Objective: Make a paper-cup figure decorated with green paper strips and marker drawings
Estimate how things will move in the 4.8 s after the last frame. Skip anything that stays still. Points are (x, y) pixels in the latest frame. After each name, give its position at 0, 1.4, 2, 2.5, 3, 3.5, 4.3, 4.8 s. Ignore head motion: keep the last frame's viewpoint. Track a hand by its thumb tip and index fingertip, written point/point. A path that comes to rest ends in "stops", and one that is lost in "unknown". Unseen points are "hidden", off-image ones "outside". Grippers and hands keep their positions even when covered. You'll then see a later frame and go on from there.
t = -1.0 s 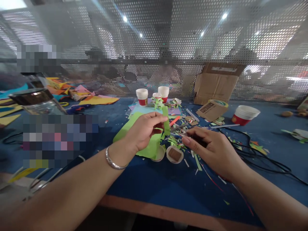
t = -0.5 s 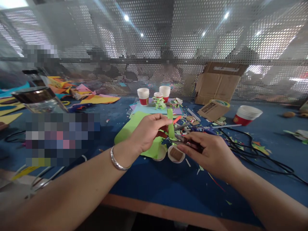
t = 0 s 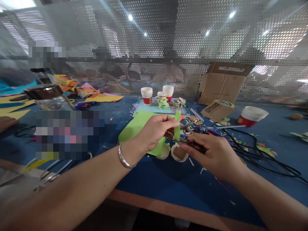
green paper strip with pointed tip: (177, 125) (186, 135) (188, 140) (184, 131) (189, 136) (190, 139) (191, 139) (187, 138)
red-handled scissors: (189, 143) (203, 130) (206, 128) (201, 129) (198, 136) hidden hidden hidden
left hand: (183, 123)/(176, 127) (194, 135)/(186, 136) (199, 136)/(190, 139) (193, 128)/(186, 132) (194, 134)/(192, 136) (197, 135)/(192, 138) (199, 135)/(194, 138) (197, 133)/(189, 138)
right hand: (182, 145)/(190, 152) (190, 130)/(189, 132) (191, 131)/(193, 134) (198, 124)/(192, 137) (195, 126)/(194, 142) (195, 128)/(195, 142) (195, 127)/(197, 142) (194, 127)/(198, 145)

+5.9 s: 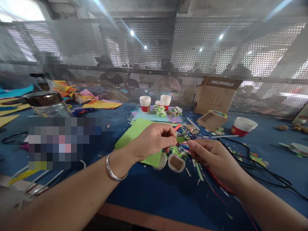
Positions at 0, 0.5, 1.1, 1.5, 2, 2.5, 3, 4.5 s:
green paper strip with pointed tip: (180, 139) (178, 142) (183, 136) (185, 140) (186, 141) (182, 143) (183, 134) (184, 143)
red-handled scissors: (206, 166) (204, 164) (207, 165) (205, 141) (205, 141) (203, 143) (201, 142) (203, 139)
left hand: (179, 142)/(175, 143) (176, 144)/(172, 146) (185, 141)/(181, 141) (195, 146)/(188, 143) (195, 147)/(189, 146) (191, 142)/(187, 142) (190, 132)/(184, 135) (192, 140)/(182, 144)
right hand: (187, 140)/(198, 158) (184, 144)/(198, 160) (196, 132)/(196, 147) (189, 138)/(191, 144) (189, 139)/(190, 143) (186, 141)/(187, 145) (184, 144)/(187, 148) (189, 138)/(191, 142)

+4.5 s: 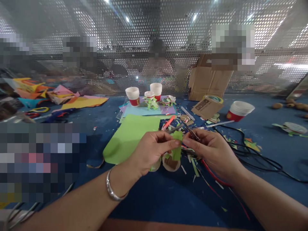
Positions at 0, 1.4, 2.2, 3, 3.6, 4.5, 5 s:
green paper strip with pointed tip: (177, 146) (182, 157) (182, 157) (176, 154) (180, 145) (181, 149) (178, 151)
rectangular green paper strip: hidden (173, 157) (169, 149) (182, 163) (178, 159) (176, 158) (181, 162)
red-handled scissors: (198, 139) (194, 143) (195, 145) (196, 142) (202, 161) (199, 157) (196, 145)
left hand: (185, 142)/(175, 147) (189, 156)/(179, 154) (183, 152)/(169, 146) (184, 148)/(177, 152) (183, 141)/(178, 145) (188, 142)/(179, 148) (176, 149)/(174, 149)
right hand: (181, 140)/(184, 142) (178, 146)/(184, 152) (178, 146)/(183, 152) (179, 143)/(181, 146) (182, 139)/(184, 149) (185, 136)/(192, 151) (179, 145)/(186, 150)

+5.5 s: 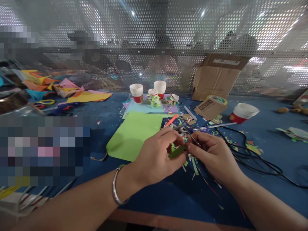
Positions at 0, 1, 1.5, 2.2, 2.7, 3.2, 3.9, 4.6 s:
green paper strip with pointed tip: (177, 151) (183, 144) (183, 144) (184, 144) (181, 165) (178, 189) stops
rectangular green paper strip: (181, 159) (179, 156) (179, 156) (179, 157) hidden hidden (180, 153) (163, 194)
red-handled scissors: (198, 144) hidden hidden (202, 161) (202, 162) (205, 168) (201, 173) (203, 177)
left hand: (183, 151)/(183, 147) (185, 137)/(178, 141) (185, 136)/(178, 141) (185, 138)/(178, 143) (188, 159)/(180, 155) (180, 169)/(185, 168) (169, 148)/(170, 148) (183, 184)/(196, 175)
right hand: (185, 144)/(189, 151) (185, 137)/(189, 149) (184, 138)/(191, 151) (186, 137)/(195, 153) (193, 133)/(194, 145) (189, 134)/(193, 143) (193, 176)/(209, 182) (201, 179)/(206, 180)

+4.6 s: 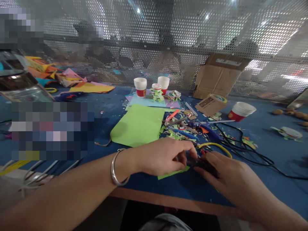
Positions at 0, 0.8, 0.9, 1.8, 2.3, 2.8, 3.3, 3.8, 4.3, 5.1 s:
rectangular green paper strip: (165, 176) (160, 170) (160, 170) (160, 170) (160, 170) (160, 170) (160, 170) hidden hidden hidden
red-handled scissors: (201, 164) (205, 170) stops
orange-red marker: (173, 115) (173, 115) (173, 115) (176, 114) (197, 107) (208, 135) (215, 139) (218, 150) (228, 153) (208, 174)
left hand: (184, 167)/(196, 160) (165, 132)/(166, 131) (164, 130)/(166, 128) (173, 115)/(169, 114) (186, 115)/(183, 115) (192, 142)/(192, 137) (199, 152)/(195, 152) (196, 159)/(188, 162) (191, 151)/(181, 163) (178, 192)/(174, 193)
right hand: (200, 166)/(204, 168) (208, 133)/(213, 133) (208, 132)/(212, 132) (210, 129)/(213, 134) (208, 129)/(209, 134) (206, 131)/(205, 142) (210, 134)/(211, 147) (213, 144)/(213, 158) (219, 145)/(223, 161) (190, 165)/(189, 168)

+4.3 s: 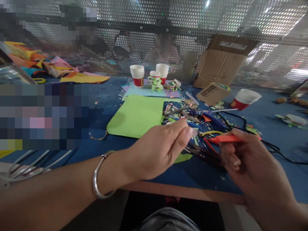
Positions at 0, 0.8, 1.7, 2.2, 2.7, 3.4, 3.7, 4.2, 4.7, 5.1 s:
green paper strip with pointed tip: (183, 158) (177, 156) stops
orange-red marker: (233, 138) (209, 158) (206, 158) (208, 160) (209, 160) (205, 156) (203, 154) (206, 157) (204, 156) (209, 156)
left hand: (194, 135)/(183, 149) (180, 180)/(175, 182) (181, 178)/(176, 181) (180, 178)/(175, 180) (180, 178)/(175, 180) (181, 179)/(175, 181) (181, 179)/(175, 181) (180, 180)/(174, 182) (181, 178)/(173, 182) (181, 178)/(175, 180)
right hand: (225, 130)/(228, 146) (193, 152)/(192, 155) (193, 155)/(189, 154) (194, 157)/(188, 154) (195, 155)/(189, 154) (190, 153)/(186, 155) (189, 150)/(186, 155) (190, 152)/(187, 157) (189, 151)/(188, 158) (194, 149)/(191, 158)

